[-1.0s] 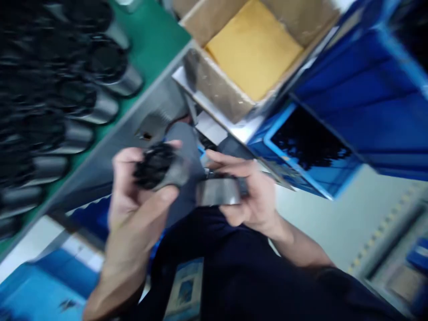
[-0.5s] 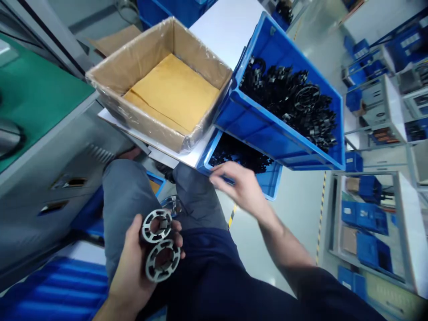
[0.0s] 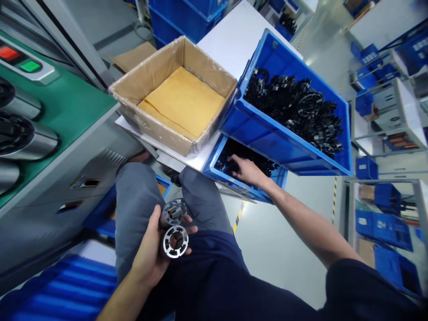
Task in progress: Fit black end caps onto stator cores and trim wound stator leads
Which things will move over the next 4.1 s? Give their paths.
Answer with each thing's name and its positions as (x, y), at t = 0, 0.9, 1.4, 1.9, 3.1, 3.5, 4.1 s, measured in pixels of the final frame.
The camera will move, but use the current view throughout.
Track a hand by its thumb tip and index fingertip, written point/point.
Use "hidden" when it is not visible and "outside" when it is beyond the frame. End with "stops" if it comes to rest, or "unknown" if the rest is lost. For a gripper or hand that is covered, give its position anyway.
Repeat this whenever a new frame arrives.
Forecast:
steel stator core: (173, 214) (132, 227) (135, 226) (139, 224) hidden (169, 216) (115, 200)
steel stator core: (175, 242) hidden hidden (136, 280) hidden (170, 262) (126, 242)
black plastic end cap: hidden (147, 226) (144, 225) (155, 223) (149, 217) (142, 206) (132, 191)
black plastic end cap: hidden (148, 185) (150, 185) (159, 187) (150, 189) (147, 141) (136, 244)
left hand: (165, 209)/(182, 211) (164, 245)/(144, 198) unknown
right hand: (227, 170)/(228, 161) (168, 216)/(131, 203) (153, 249)/(133, 202) (162, 244)/(146, 201) (153, 247)/(144, 194) (154, 176)/(137, 141) (148, 235)/(123, 232)

